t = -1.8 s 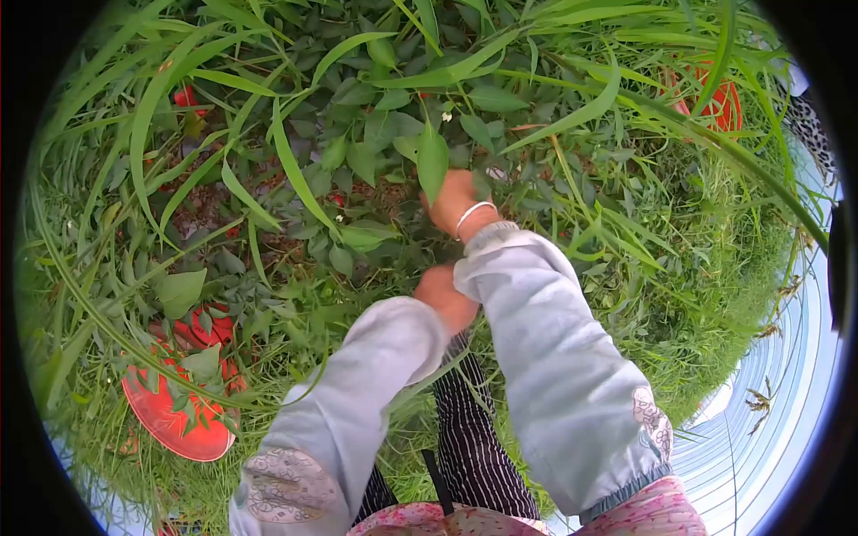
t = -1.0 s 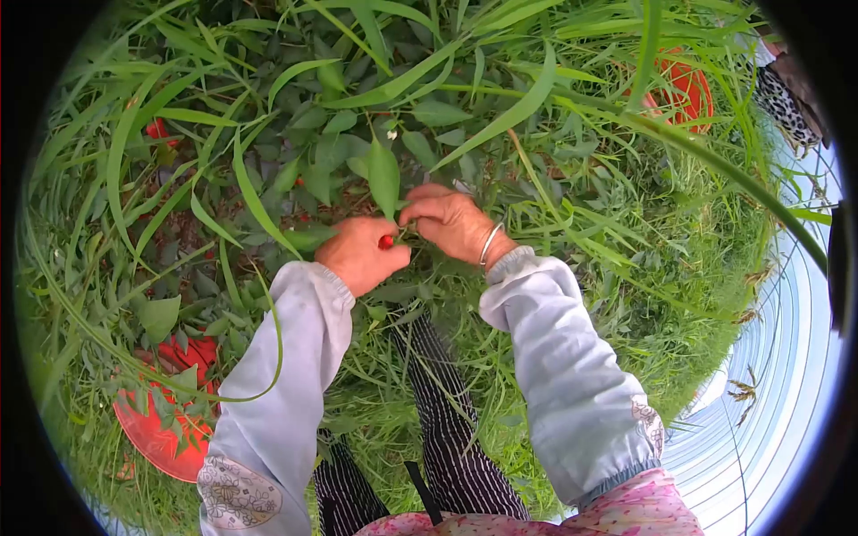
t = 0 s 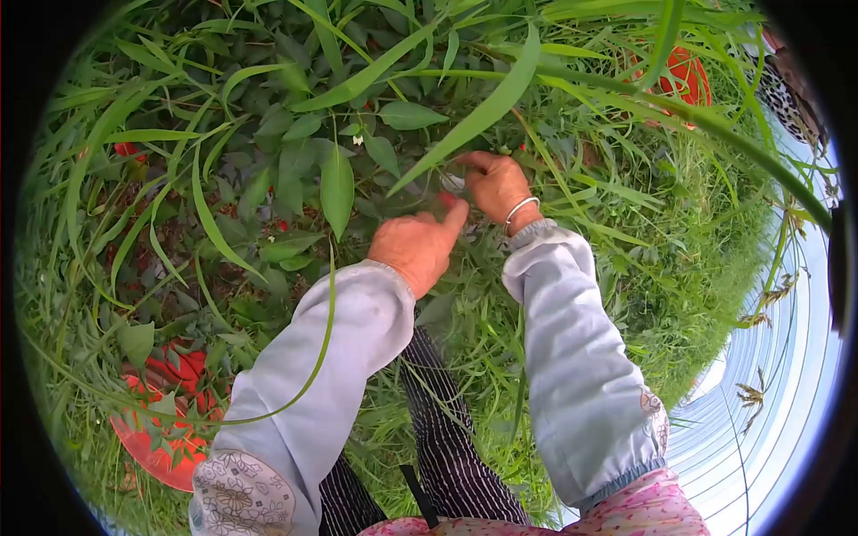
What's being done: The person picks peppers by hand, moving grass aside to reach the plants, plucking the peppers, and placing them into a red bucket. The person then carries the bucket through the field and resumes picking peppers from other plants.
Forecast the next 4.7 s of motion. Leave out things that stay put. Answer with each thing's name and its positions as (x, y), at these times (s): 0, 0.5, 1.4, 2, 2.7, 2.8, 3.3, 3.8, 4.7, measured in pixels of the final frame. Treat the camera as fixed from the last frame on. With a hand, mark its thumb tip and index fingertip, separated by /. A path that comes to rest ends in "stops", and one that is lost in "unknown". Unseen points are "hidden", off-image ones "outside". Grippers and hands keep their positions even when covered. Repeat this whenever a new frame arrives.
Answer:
handful of red and green peppers: (408, 227) (407, 212) (393, 244) (400, 237) hidden hidden hidden hidden (389, 236)
left hand: (430, 256)/(450, 206) (411, 249)/(414, 233) (391, 247)/(404, 222) (398, 242)/(405, 217) (387, 252)/(396, 226) (384, 256)/(395, 229) (384, 261)/(393, 231) (398, 259)/(404, 231) (392, 232)/(391, 201)
right hand: (469, 173)/(460, 165) (457, 184)/(455, 174) (415, 151)/(417, 139) (462, 184)/(462, 171) (435, 160)/(438, 149) (437, 160)/(440, 149) (416, 170)/(421, 158) (422, 162)/(428, 150) (478, 194)/(474, 194)

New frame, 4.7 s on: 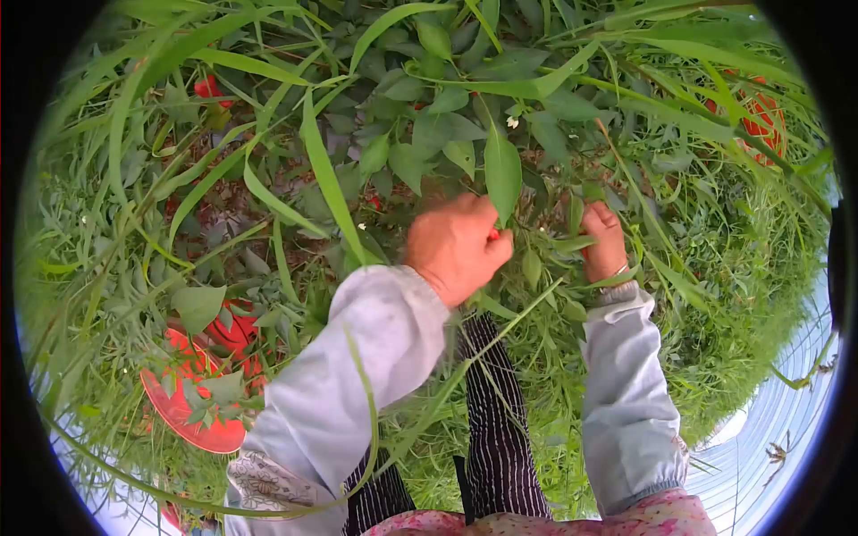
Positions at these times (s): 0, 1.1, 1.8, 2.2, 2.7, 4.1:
handful of red and green peppers: (493, 236) hidden (362, 476) (159, 414) hidden hidden
small red pepper: hidden (443, 322) (448, 402) (182, 442) hidden hidden
leafy pepper plant branch: hidden (223, 307) (223, 307) (223, 307) (223, 307) (153, 328)
left hand: (498, 233)/(500, 201) (417, 334)/(419, 298) (367, 489)/(384, 435) (167, 414)/(160, 398) (285, 401)/(283, 382) (221, 319)/(228, 304)
right hand: (576, 207)/(570, 205) (429, 331)/(422, 305) (426, 411)/(424, 372) (193, 468)/(174, 424) (304, 186)/(312, 177) (397, 279)/(385, 271)

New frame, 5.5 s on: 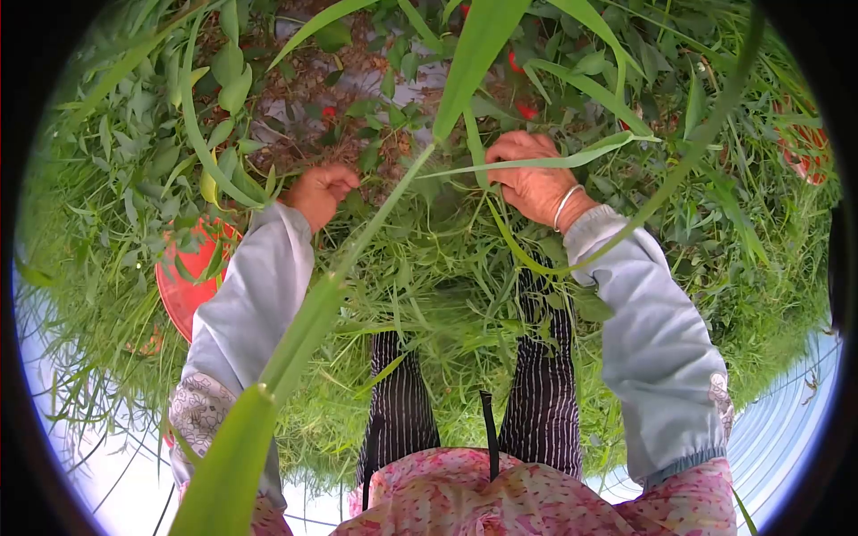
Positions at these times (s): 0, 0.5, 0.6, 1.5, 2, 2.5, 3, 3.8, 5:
leafy pepper plant branch: (221, 121) (260, 166) (260, 166) (260, 166) (260, 166) (260, 166) (260, 166) hidden hidden
left hand: (345, 196)/(360, 181) (400, 294)/(424, 256) (416, 302)/(442, 259) (459, 328)/(456, 290) (433, 364)/(438, 376) (438, 362)/(455, 358) (609, 322)/(572, 334) outside (604, 146)/(600, 128)
right hand: (510, 192)/(495, 179) (510, 182)/(490, 176) (511, 183)/(492, 179) (511, 185)/(483, 171) (500, 181)/(482, 165) (487, 189)/(474, 159) (645, 320)/(636, 307) outside (640, 35)/(632, 28)

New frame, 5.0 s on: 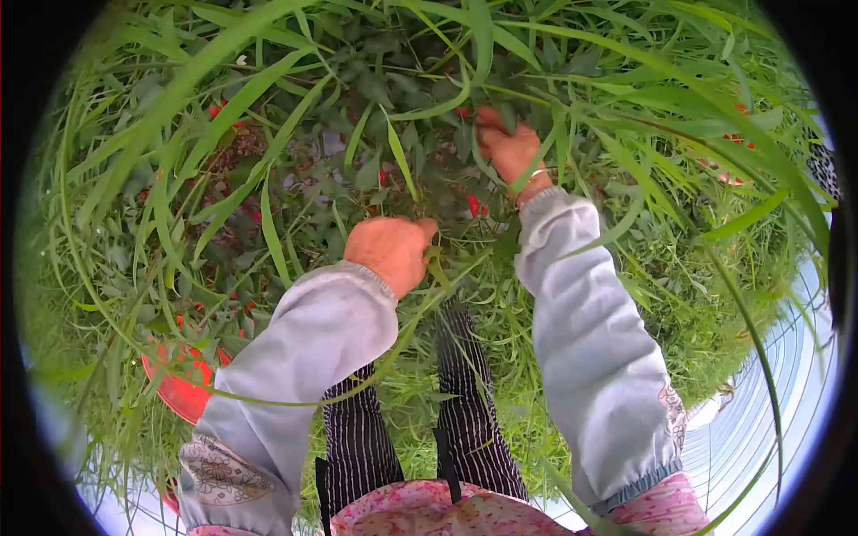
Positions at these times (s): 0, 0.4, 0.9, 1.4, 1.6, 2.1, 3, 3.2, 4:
small red pepper: (382, 177) (382, 177) (382, 177) (378, 192) (377, 198) (374, 212) hidden hidden hidden
left hand: (421, 255)/(420, 239) (407, 279)/(418, 244) (423, 294)/(434, 268) (381, 202)/(380, 187) (386, 222)/(382, 207) (382, 254)/(371, 250) (373, 249)/(384, 223) (374, 263)/(382, 236) (377, 261)/(386, 231)
right hand: (477, 122)/(477, 111) (472, 124)/(474, 121) (405, 220)/(386, 199) (420, 238)/(407, 222) (415, 247)/(407, 229) (411, 242)/(398, 227) (407, 131)/(414, 125) (391, 137)/(402, 124) (401, 140)/(403, 144)

